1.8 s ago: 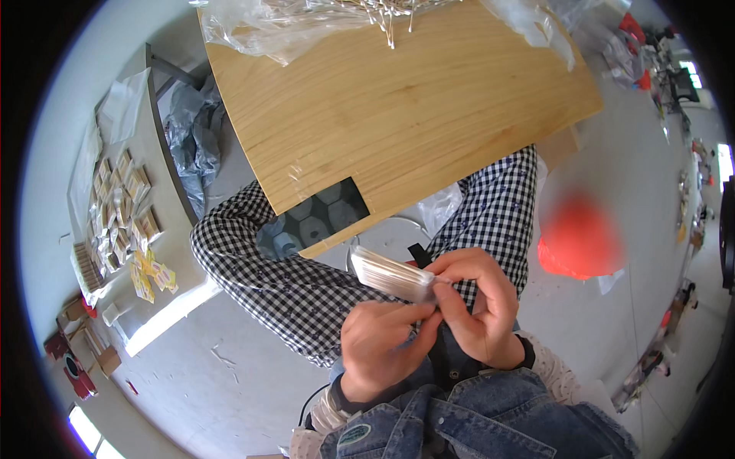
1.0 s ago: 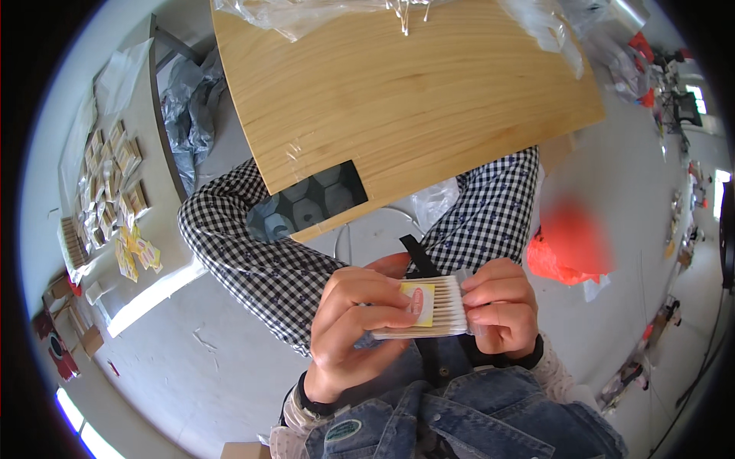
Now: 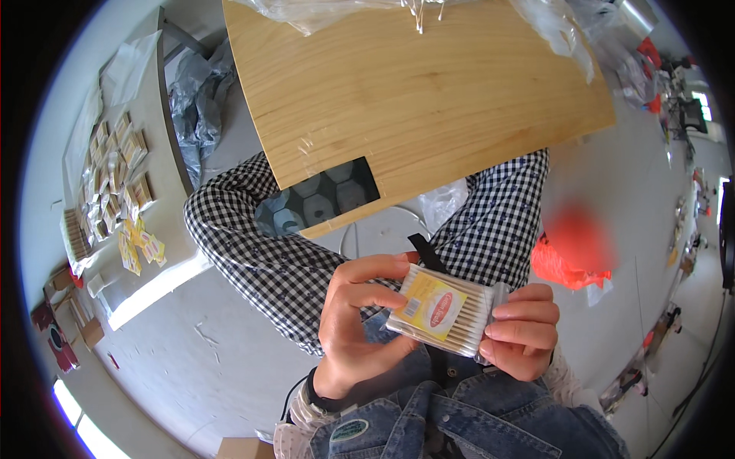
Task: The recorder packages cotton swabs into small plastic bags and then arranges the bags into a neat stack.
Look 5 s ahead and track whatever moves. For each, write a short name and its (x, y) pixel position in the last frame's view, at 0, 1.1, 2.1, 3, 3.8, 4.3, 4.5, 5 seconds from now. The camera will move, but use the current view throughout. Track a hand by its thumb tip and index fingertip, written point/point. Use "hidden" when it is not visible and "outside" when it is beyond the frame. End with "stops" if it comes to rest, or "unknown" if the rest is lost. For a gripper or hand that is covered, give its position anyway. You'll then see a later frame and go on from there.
small clear bag of cotton swabs with yellow label: (442, 311) (404, 261) (410, 284) (413, 284) (415, 289) (421, 311) (432, 312) (439, 300)
left hand: (424, 328)/(400, 298) (406, 269)/(403, 234) (346, 270)/(365, 273) (360, 301)/(361, 275) (359, 292)/(372, 277) (379, 320)/(373, 296) (405, 325)/(400, 299) (423, 320)/(412, 294)
right hand: (467, 338)/(479, 352) (428, 300)/(433, 267) (442, 303)/(455, 273) (449, 288)/(458, 281) (456, 291)/(452, 275) (445, 336)/(444, 311) (439, 330)/(441, 309) (440, 315)/(443, 298)

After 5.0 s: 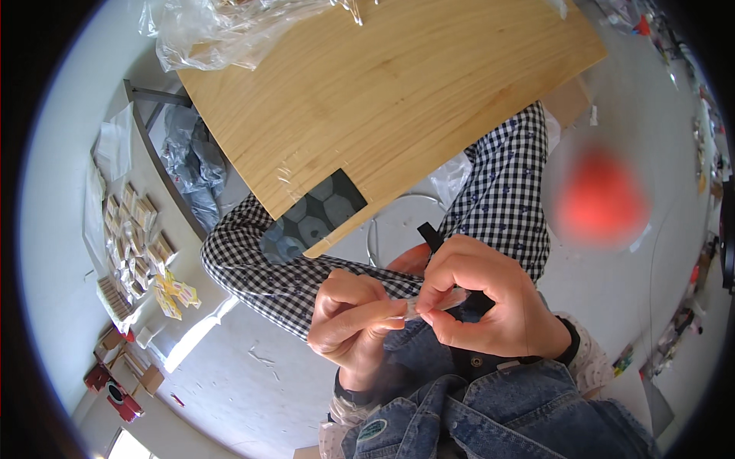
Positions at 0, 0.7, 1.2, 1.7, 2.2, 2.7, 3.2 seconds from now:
small clear bag of cotton swabs with yellow label: (427, 303) (396, 303) (395, 303) (401, 299) (412, 290) (401, 234) (417, 233)
left hand: (411, 327)/(400, 301) (342, 282)/(354, 278) (347, 265)/(357, 262) (362, 262)/(371, 262) (352, 284)/(362, 284) (405, 286)/(389, 281) (416, 290)/(390, 267)
right hand: (433, 317)/(429, 302) (452, 315)/(434, 288) (455, 309)/(437, 287) (452, 310)/(439, 290) (426, 320)/(417, 267) (445, 266)/(435, 229) (461, 249)/(462, 240)

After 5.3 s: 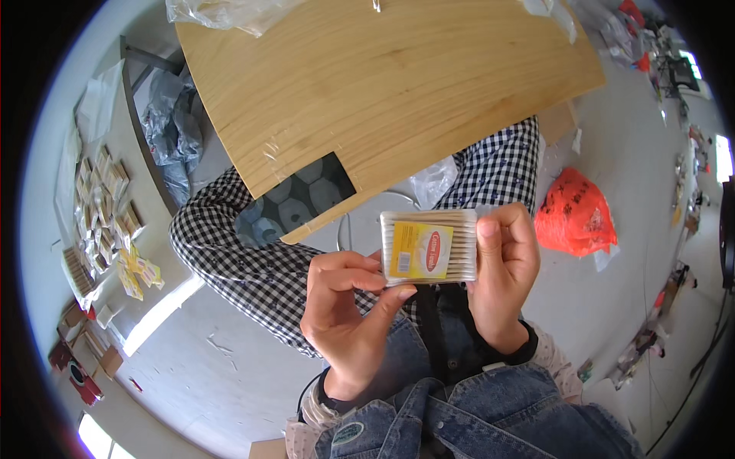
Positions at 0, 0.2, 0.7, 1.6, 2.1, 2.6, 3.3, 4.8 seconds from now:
small clear bag of cotton swabs with yellow label: (430, 247) (433, 241) (428, 240) (426, 245) (421, 249) (421, 250) (427, 248) (381, 148)
left hand: (413, 287)/(382, 282) (415, 280)/(375, 273) (413, 282)/(424, 277) (412, 279)/(419, 272) (414, 285)/(421, 275) (415, 283)/(420, 272) (412, 297)/(381, 281) (388, 170)/(380, 145)
right hand: (488, 213)/(484, 234) (491, 213)/(489, 234) (473, 216)/(481, 236) (455, 222)/(466, 239) (448, 230)/(467, 237) (453, 226)/(467, 236) (478, 208)/(477, 231) (410, 152)/(406, 144)

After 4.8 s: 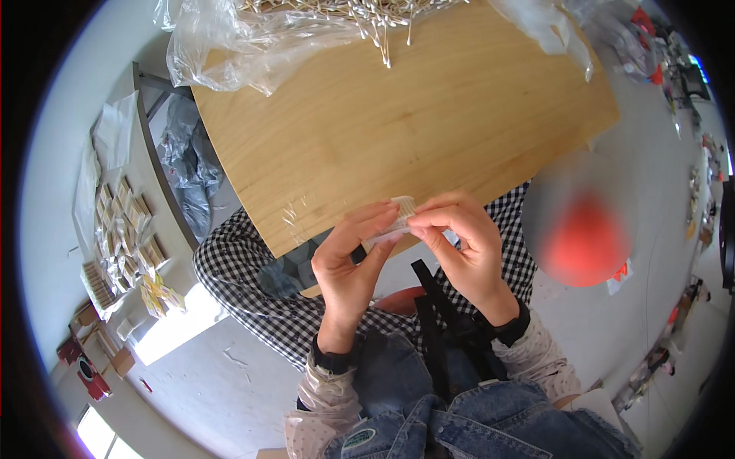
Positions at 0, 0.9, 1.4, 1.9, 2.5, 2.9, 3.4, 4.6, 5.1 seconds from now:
small clear bag of cotton swabs with yellow label: (392, 220) (401, 216) (399, 217) (403, 221) (401, 230) (404, 225) (403, 223) (428, 340) (420, 346)
left hand: (398, 238)/(391, 217) (390, 239)/(386, 224) (390, 238)/(383, 221) (397, 235)/(395, 224) (396, 250)/(388, 239) (396, 239)/(387, 217) (392, 240)/(385, 216) (450, 360)/(390, 308) (444, 381)/(388, 319)
right hand: (418, 226)/(415, 221) (427, 214)/(427, 213) (420, 225)/(422, 216) (423, 232)/(432, 228) (427, 236)/(435, 231) (426, 227)/(424, 211) (429, 216)/(424, 202) (434, 264)/(421, 295) (428, 275)/(415, 303)

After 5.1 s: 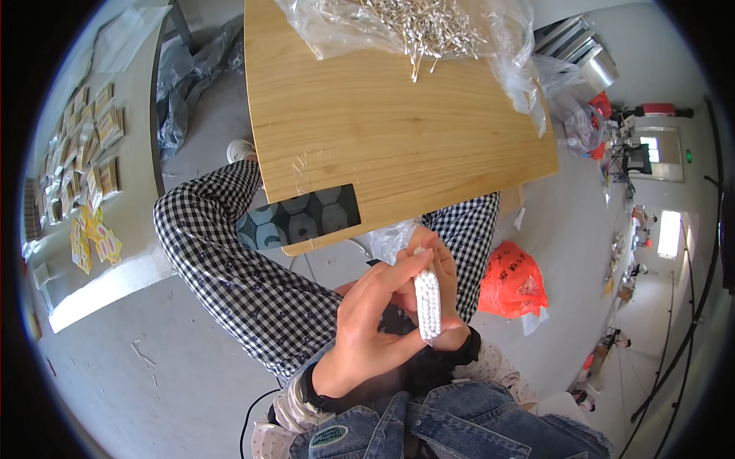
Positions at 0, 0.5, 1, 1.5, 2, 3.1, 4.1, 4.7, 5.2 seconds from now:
small clear bag of cotton swabs with yellow label: (427, 296) (426, 303) (420, 306) (409, 305) (402, 289) (390, 248) stops
left hand: (451, 330)/(419, 253) (441, 322)/(432, 260) (425, 338)/(413, 266) (420, 338)/(401, 269) (404, 322)/(389, 245) (403, 289)/(348, 216) (406, 286)/(355, 208) (407, 285)/(353, 209) (404, 286)/(348, 215)
right hand: (433, 235)/(416, 262) (420, 240)/(409, 269) (420, 241)/(405, 269) (414, 243)/(401, 270) (424, 237)/(406, 262) (435, 229)/(410, 245) stops

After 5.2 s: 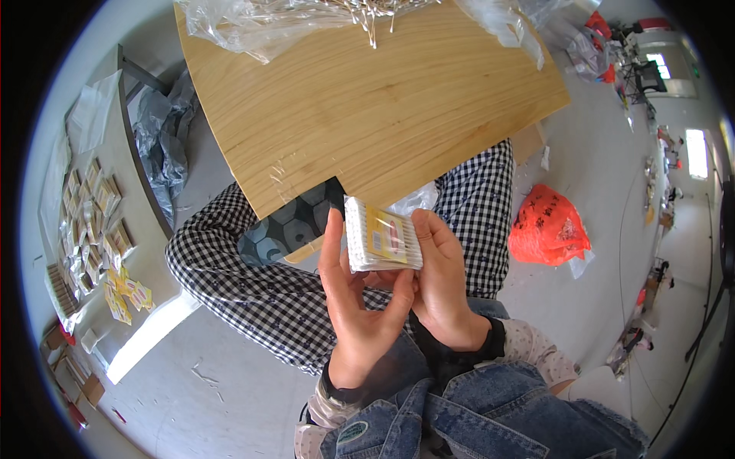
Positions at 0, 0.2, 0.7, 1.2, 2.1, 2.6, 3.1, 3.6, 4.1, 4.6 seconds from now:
small clear bag of cotton swabs with yellow label: (384, 238) (386, 237) (379, 246) (377, 249) (411, 256) (412, 250) (412, 247) (416, 250) (419, 251) (405, 239)
left hand: (408, 274)/(325, 217) (411, 284)/(334, 216) (414, 275)/(318, 213) (357, 267)/(348, 228) (407, 280)/(397, 247) (400, 276)/(389, 253) (393, 273)/(361, 257) (400, 271)/(378, 251) (419, 273)/(395, 239) (412, 254)/(395, 227)
right hand: (426, 206)/(401, 227) (427, 205)/(405, 227) (418, 206)/(408, 221) (427, 228)/(413, 214) (447, 251)/(442, 233) (445, 266)/(449, 250) (452, 261)/(462, 252) (457, 250)/(465, 235) (460, 238)/(466, 224) (447, 237)/(448, 215)

